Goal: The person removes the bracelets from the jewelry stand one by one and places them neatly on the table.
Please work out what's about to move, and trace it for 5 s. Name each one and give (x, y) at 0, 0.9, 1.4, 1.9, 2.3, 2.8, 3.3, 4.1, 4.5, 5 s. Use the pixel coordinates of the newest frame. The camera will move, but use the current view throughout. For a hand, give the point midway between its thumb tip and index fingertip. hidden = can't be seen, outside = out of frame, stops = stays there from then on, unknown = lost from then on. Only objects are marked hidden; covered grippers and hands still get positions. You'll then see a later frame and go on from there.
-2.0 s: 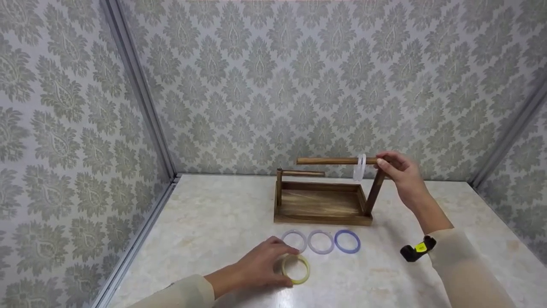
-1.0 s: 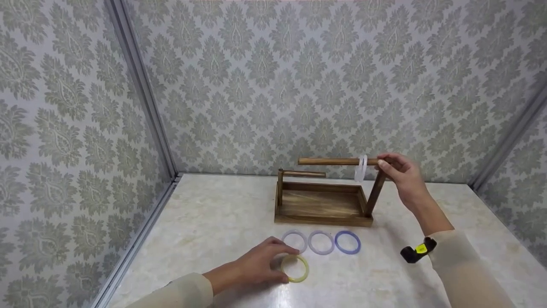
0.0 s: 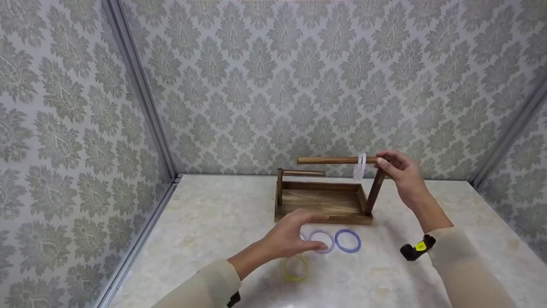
left hand: (322, 230) (358, 170) (362, 165) (362, 163) (361, 164) (360, 166) (359, 165) (359, 164) (357, 164) (349, 164)

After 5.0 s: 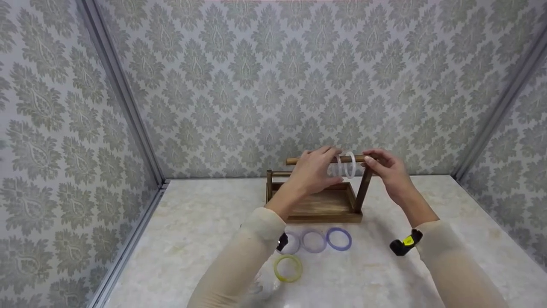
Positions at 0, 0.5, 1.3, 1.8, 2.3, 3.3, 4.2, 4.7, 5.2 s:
pale pink translucent bangle: (335, 167) (323, 167) (299, 165) (290, 164) (284, 167) (284, 211) (314, 260) (323, 267) (318, 267)
left hand: (337, 164) (326, 162) (300, 162) (289, 162) (284, 165) (283, 209) (312, 251) (322, 259) (316, 260)

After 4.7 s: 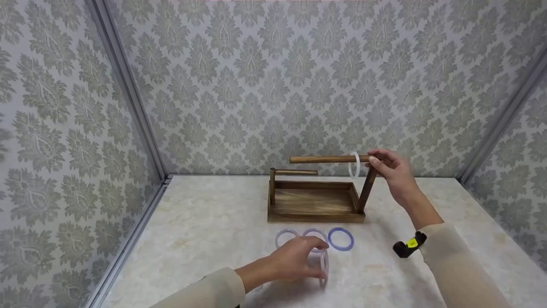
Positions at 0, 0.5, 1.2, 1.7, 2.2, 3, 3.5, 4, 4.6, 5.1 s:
left hand: (323, 259) (317, 259) (314, 263) (312, 262) (312, 262) (313, 262) (313, 262) (315, 240) (338, 208) (351, 173)

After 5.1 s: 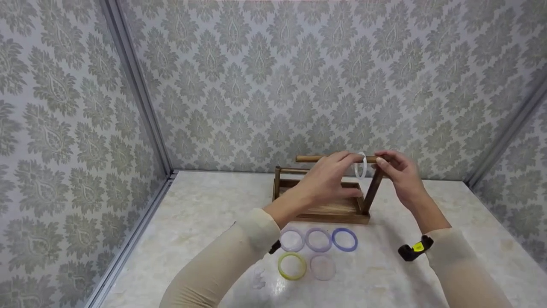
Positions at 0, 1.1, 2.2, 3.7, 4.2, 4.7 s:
white bangle: (361, 165) (362, 164) (362, 167) (337, 166) (320, 163) (303, 164)
left hand: (358, 174) (364, 158) (362, 164) (338, 166) (322, 161) (305, 163)

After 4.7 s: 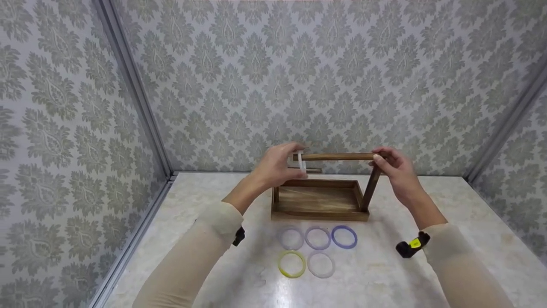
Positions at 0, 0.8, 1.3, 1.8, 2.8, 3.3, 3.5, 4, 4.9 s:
white bangle: (301, 163) (294, 176) (314, 199) (337, 242) (355, 262) (351, 261) (350, 261) (348, 263) hidden
left hand: (302, 161) (295, 175) (314, 199) (339, 235) (355, 255) (349, 257) (347, 257) (344, 259) unknown

